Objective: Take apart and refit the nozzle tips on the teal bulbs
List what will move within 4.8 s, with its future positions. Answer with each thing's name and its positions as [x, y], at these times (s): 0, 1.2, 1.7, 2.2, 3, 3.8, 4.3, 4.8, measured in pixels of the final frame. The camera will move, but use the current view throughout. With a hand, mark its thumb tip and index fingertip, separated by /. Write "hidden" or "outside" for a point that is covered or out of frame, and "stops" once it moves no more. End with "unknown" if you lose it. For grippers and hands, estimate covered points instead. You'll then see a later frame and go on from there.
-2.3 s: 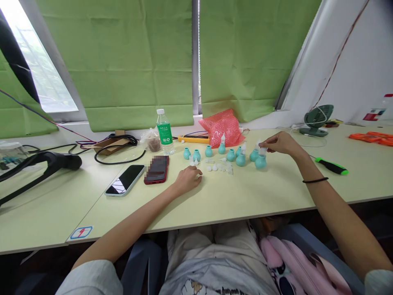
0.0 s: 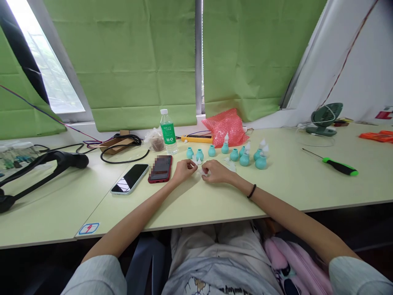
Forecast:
right hand: [205, 177]/[207, 176] [206, 170]/[202, 166] [205, 170]/[202, 167] [205, 169]/[202, 166] [205, 170]/[201, 166] [205, 169]/[202, 166] stops

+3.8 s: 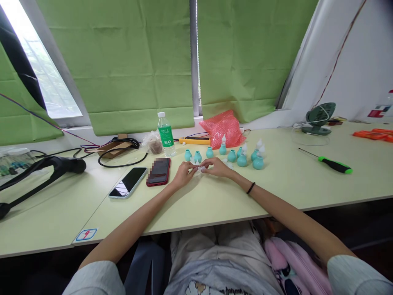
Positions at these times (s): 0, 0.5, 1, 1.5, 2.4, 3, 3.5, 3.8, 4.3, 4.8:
teal rubber bulb: [198, 157] [198, 157] [198, 157] [198, 157] [198, 157] [208, 151] [210, 166] [209, 166] [210, 168] [209, 172]
left hand: [198, 169]/[201, 167] [197, 169]/[200, 167] [200, 173]/[201, 167] [199, 174]/[201, 169] [194, 165]/[193, 163] [193, 162]/[196, 162] [194, 164]/[196, 163] [198, 168]/[199, 164] [202, 172]/[201, 178] [201, 178]/[202, 177]
right hand: [203, 171]/[201, 168] [203, 170]/[200, 168] [202, 169]/[200, 169] [200, 169]/[199, 171] [198, 157]/[200, 149] [206, 155]/[206, 149] [209, 169]/[207, 164] [208, 170]/[207, 166] [209, 169]/[208, 166] [209, 175]/[208, 174]

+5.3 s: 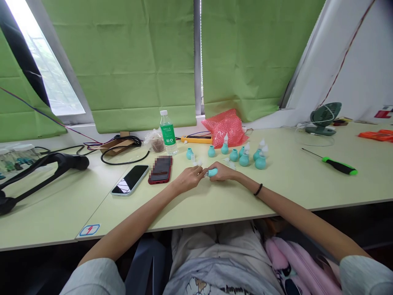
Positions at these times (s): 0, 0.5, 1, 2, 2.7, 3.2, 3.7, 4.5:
teal rubber bulb: [213, 172] [216, 164] [216, 163] [214, 170] [213, 173] [222, 177] [222, 174] [204, 160]
clear plastic nozzle base: [206, 173] [208, 160] [211, 159] [207, 170] [206, 171] [211, 174] [211, 168] [207, 152]
translucent white nozzle tip: hidden hidden hidden [202, 169] [202, 170] [206, 173] [206, 167] [208, 145]
left hand: [204, 176]/[209, 172] [194, 164]/[197, 155] [205, 176]/[211, 172] [201, 168]/[203, 166] [202, 167]/[200, 172] [208, 172]/[205, 176] [204, 164]/[207, 169] [200, 172]/[199, 168]
right hand: [213, 180]/[213, 179] [209, 164]/[211, 165] [212, 163]/[212, 166] [211, 174]/[214, 173] [209, 176]/[213, 178] [213, 182]/[218, 182] [212, 171]/[208, 171] [207, 155]/[207, 154]

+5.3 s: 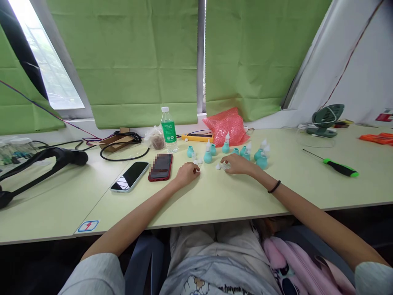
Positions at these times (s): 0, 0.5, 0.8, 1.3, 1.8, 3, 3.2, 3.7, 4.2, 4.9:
clear plastic nozzle base: hidden [223, 159] [203, 169] [204, 170] [204, 172] [207, 171] [207, 171] [208, 170] [205, 168] [203, 169]
left hand: [199, 173]/[199, 171] [199, 173]/[199, 172] [199, 173]/[198, 173] [201, 169]/[201, 167] [203, 171]/[204, 169] [203, 172]/[207, 169] [204, 173]/[205, 170] [206, 168]/[206, 168] [206, 169]/[207, 163] [203, 166]/[206, 171]
right hand: [228, 169]/[222, 163] [220, 161]/[217, 155] [205, 171]/[204, 166] [205, 169]/[209, 168] [206, 170]/[209, 169] [207, 167]/[209, 166] [207, 167]/[209, 166] [208, 166]/[209, 166] [208, 166]/[208, 161] [208, 168]/[206, 166]

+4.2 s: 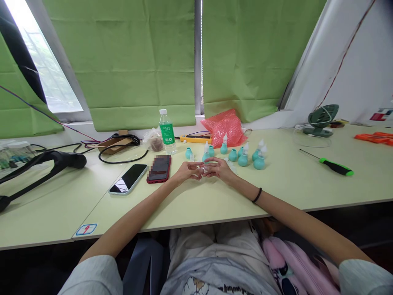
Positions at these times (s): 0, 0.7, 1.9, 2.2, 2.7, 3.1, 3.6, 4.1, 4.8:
teal rubber bulb: [233, 156] [233, 156] [233, 156] [230, 154] [208, 183] [208, 170] [208, 171] [209, 171] [215, 177]
left hand: [203, 170]/[205, 165] [201, 167]/[204, 172] [203, 171]/[201, 168] [203, 171]/[202, 169] [197, 164]/[199, 163] [196, 160]/[197, 163] [200, 165]/[202, 168] [202, 168]/[204, 167] [204, 170]/[207, 169]
right hand: [206, 168]/[206, 162] [206, 169]/[204, 167] [235, 153]/[232, 150] [236, 151]/[231, 149] [214, 185]/[211, 176] [203, 170]/[206, 174] [208, 172]/[208, 171] [205, 175]/[205, 176] [207, 178]/[204, 178]

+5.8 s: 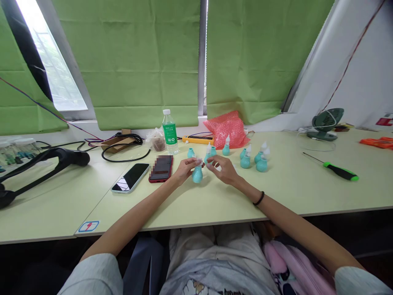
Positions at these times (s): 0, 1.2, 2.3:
clear plastic nozzle base: [198, 163] [205, 171] [204, 170]
left hand: [201, 162]/[204, 162] [208, 175]/[207, 173] [206, 173]/[203, 169]

